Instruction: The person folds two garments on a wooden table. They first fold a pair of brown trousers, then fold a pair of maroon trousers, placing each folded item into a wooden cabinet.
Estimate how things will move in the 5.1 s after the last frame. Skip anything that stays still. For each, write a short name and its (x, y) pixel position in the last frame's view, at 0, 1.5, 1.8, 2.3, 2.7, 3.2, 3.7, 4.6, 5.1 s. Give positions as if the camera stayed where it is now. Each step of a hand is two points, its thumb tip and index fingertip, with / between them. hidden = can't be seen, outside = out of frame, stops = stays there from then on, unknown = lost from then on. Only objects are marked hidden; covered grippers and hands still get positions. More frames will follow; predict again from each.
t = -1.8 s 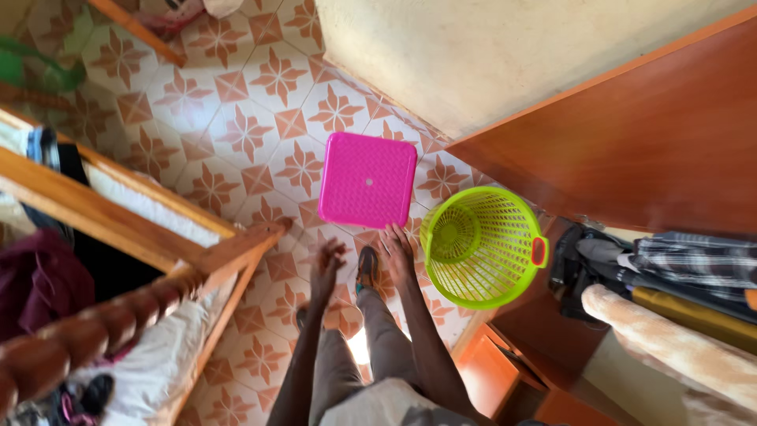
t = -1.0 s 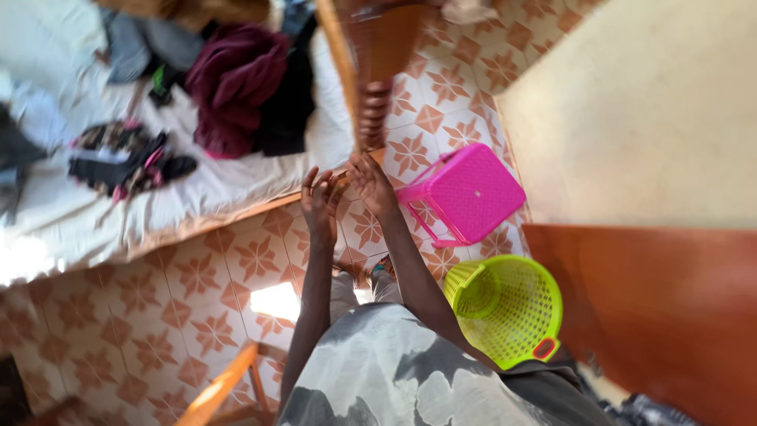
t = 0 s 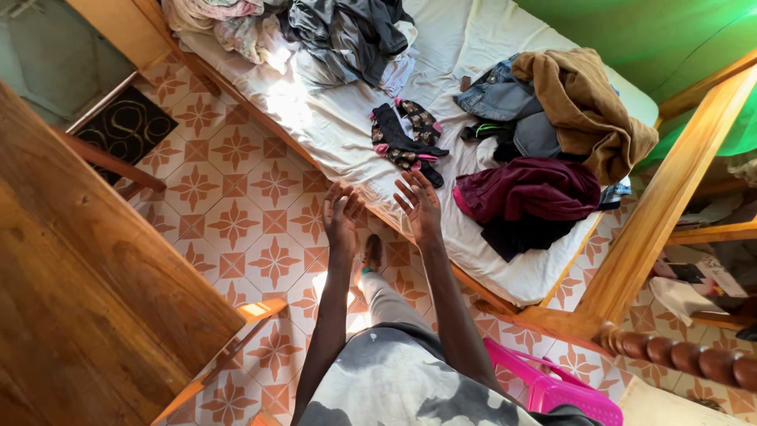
brown trousers: (585, 104) (585, 104) (585, 104) (585, 104) (585, 104) (585, 104) (576, 92) (480, 85) (445, 94)
left hand: (343, 199)/(337, 185) (332, 62)/(339, 54) (342, 85)/(350, 80) (387, 103)/(391, 100) (471, 103)/(475, 101) (503, 104)/(506, 103) (508, 106)/(502, 104) (443, 88)/(444, 87) (412, 85)/(414, 95)
right hand: (416, 187)/(415, 172) (383, 71)/(396, 67) (391, 92)/(403, 91) (429, 115)/(437, 119) (515, 124)/(529, 121) (572, 131)/(618, 98) (564, 111)/(575, 116) (488, 91)/(489, 98) (473, 86)/(479, 97)

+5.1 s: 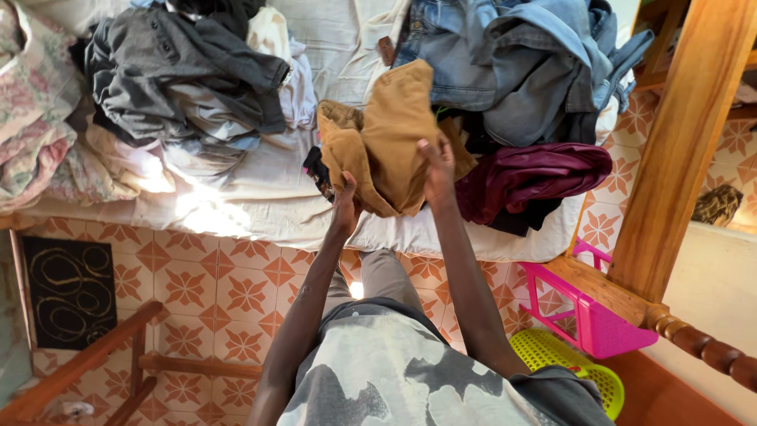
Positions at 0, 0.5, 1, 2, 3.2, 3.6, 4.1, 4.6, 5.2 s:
brown trousers: (384, 142) (335, 166) (224, 236) outside outside outside outside outside outside
left hand: (345, 178)/(349, 169) (308, 202)/(333, 184) (220, 259)/(193, 245) outside outside outside outside outside outside
right hand: (421, 145)/(430, 130) (346, 214)/(364, 148) (257, 267)/(208, 235) outside outside outside outside outside outside

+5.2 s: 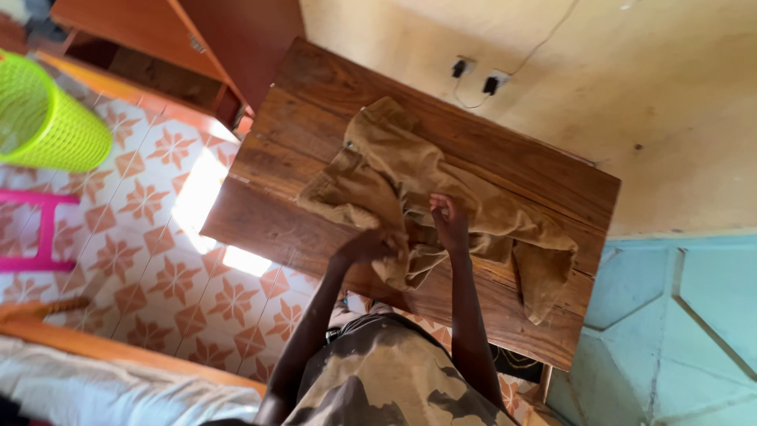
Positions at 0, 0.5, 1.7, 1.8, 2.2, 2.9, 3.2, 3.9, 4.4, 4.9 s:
brown trousers: (426, 204) (428, 203) (420, 212) (424, 210) (419, 212) (417, 210) (416, 208) (414, 207) (402, 196) (403, 202)
left hand: (395, 254)/(405, 239) (330, 186)/(309, 184) (424, 219)/(431, 215) (434, 234)/(440, 231) (400, 265)/(423, 242) (395, 195)/(393, 193) (391, 195)/(391, 189) (392, 190)/(390, 184) (316, 144)/(306, 121) (297, 146)/(285, 133)
right hand: (434, 206)/(434, 195) (391, 219)/(390, 207) (463, 259)/(478, 240) (461, 260)/(476, 243) (492, 286)/(498, 279) (529, 314)/(533, 312) (546, 317)/(548, 316) (437, 218)/(441, 202) (369, 184)/(367, 170) (363, 182)/(368, 173)

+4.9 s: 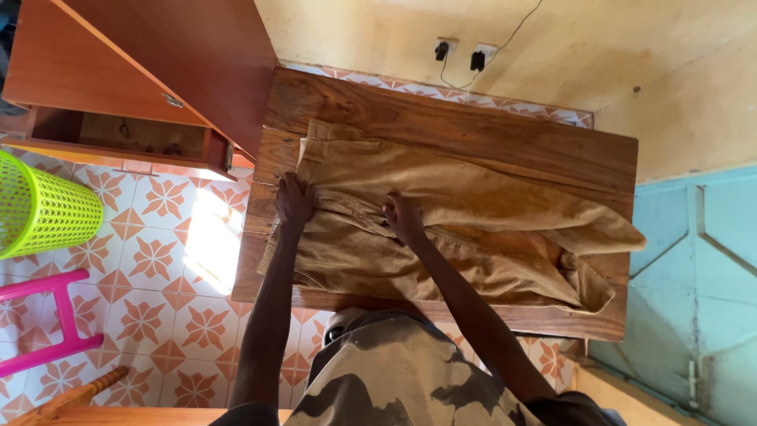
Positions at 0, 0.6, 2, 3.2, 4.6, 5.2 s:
brown trousers: (432, 219) (439, 225) (429, 219) (436, 223) (455, 209) (460, 210)
left hand: (309, 186)/(293, 176) (374, 174)/(370, 150) (396, 193)/(395, 163) (462, 203)/(458, 175) (524, 198)/(519, 174) (520, 199)/(513, 177)
right hand: (386, 208)/(388, 196) (403, 184)/(412, 166) (413, 183)/(437, 164) (517, 205)/(538, 184) (596, 215)/(610, 214) (589, 215)/(605, 199)

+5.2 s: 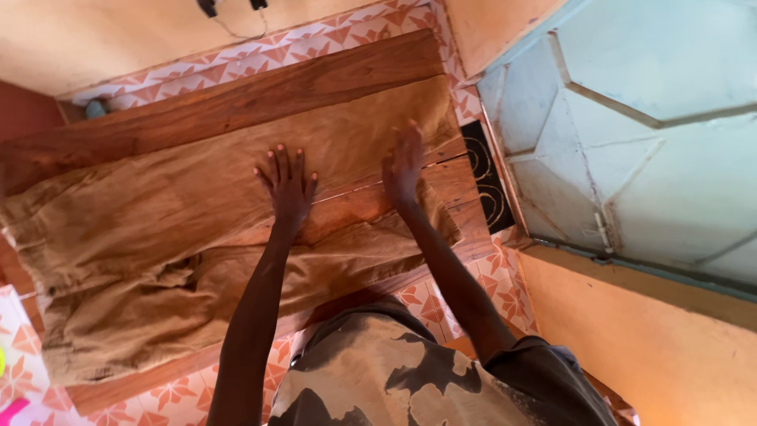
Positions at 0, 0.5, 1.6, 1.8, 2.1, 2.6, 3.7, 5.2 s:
brown trousers: (242, 225) (242, 231) (241, 224) (236, 230) (225, 232) (217, 234) (219, 234) (238, 231)
left hand: (314, 172)/(299, 149) (317, 167)/(295, 142) (185, 280)/(191, 264) (182, 267)/(180, 248) (167, 250)/(154, 237) (163, 305)/(132, 290) (213, 283)/(187, 263) (308, 262)/(302, 237)
right hand: (391, 155)/(397, 131) (395, 126)/(405, 99) (267, 285)/(249, 278) (238, 295)/(227, 279) (243, 295)/(236, 272) (249, 275)/(242, 249) (236, 277)/(235, 255) (402, 201)/(425, 186)

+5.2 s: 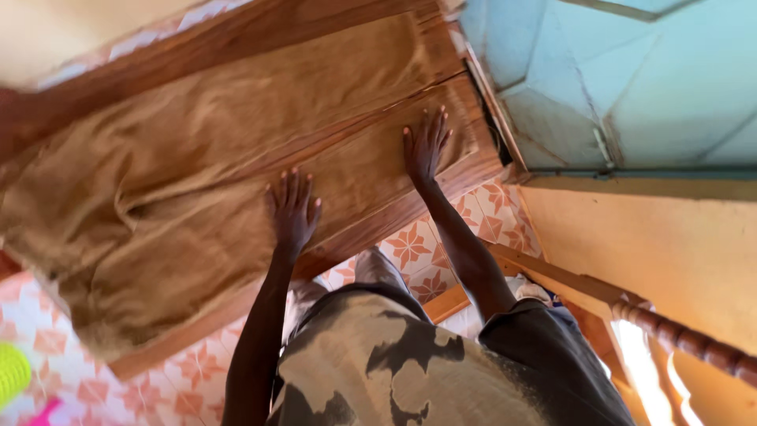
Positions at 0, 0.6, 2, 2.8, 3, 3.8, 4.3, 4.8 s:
brown trousers: (242, 178) (222, 183) (234, 179) (150, 233) (177, 235) (230, 225) (223, 226) (255, 211)
left hand: (320, 200)/(310, 174) (88, 256)/(82, 239) (19, 198)/outside outside (13, 360)/outside (75, 333)/(65, 333) (98, 277)/(84, 261) (122, 262)/(97, 246)
right hand: (405, 127)/(426, 108) (180, 185)/(170, 161) (117, 143)/(91, 107) (103, 225)/(90, 222) (159, 267)/(149, 270) (210, 310)/(209, 300) (111, 226)/(113, 204) (156, 187)/(166, 173)

